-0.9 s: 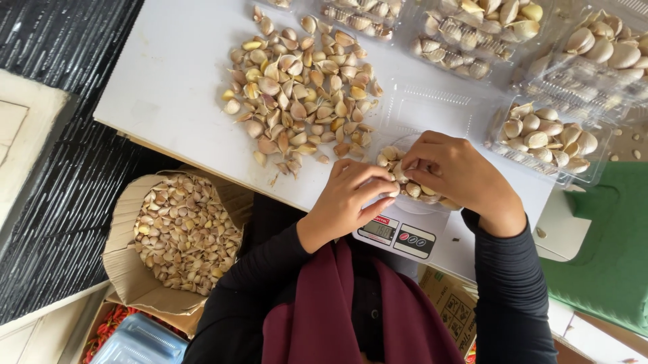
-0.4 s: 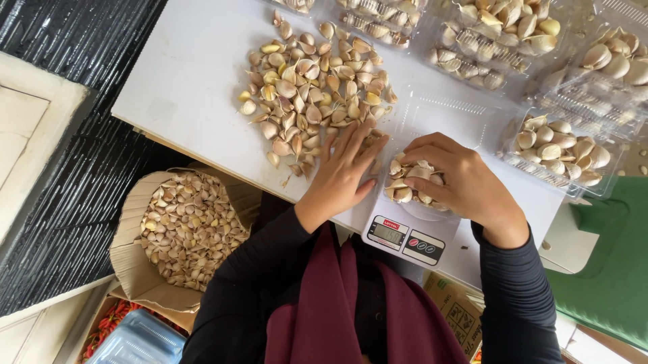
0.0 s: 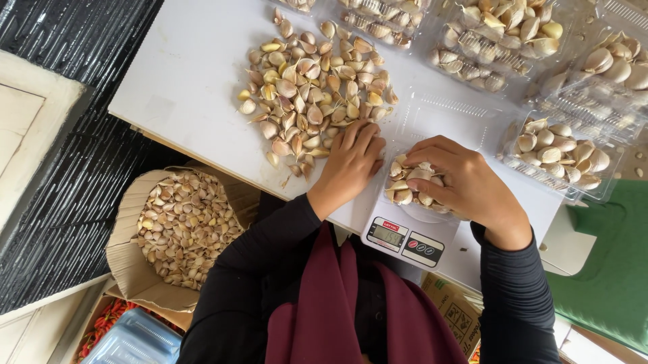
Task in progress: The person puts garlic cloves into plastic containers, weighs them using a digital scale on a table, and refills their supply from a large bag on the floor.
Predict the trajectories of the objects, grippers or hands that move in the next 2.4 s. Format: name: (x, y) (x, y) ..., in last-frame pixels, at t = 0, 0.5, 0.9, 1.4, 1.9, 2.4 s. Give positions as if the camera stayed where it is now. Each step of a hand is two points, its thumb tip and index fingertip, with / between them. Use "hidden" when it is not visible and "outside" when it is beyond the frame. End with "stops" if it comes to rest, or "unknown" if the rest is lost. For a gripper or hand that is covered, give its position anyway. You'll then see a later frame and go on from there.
handful of garlic cloves: hidden hidden hidden (381, 148) (397, 177) (364, 168)
left hand: (379, 162)/(379, 146) (372, 150)/(378, 137) (371, 143)/(376, 125) (387, 154)/(393, 128) (402, 177)/(415, 149) (368, 159)/(381, 130)
right hand: (407, 183)/(404, 164) (410, 183)/(407, 165) (416, 185)/(413, 163) (437, 166)/(430, 145) (408, 176)/(418, 145) (408, 172)/(402, 155)

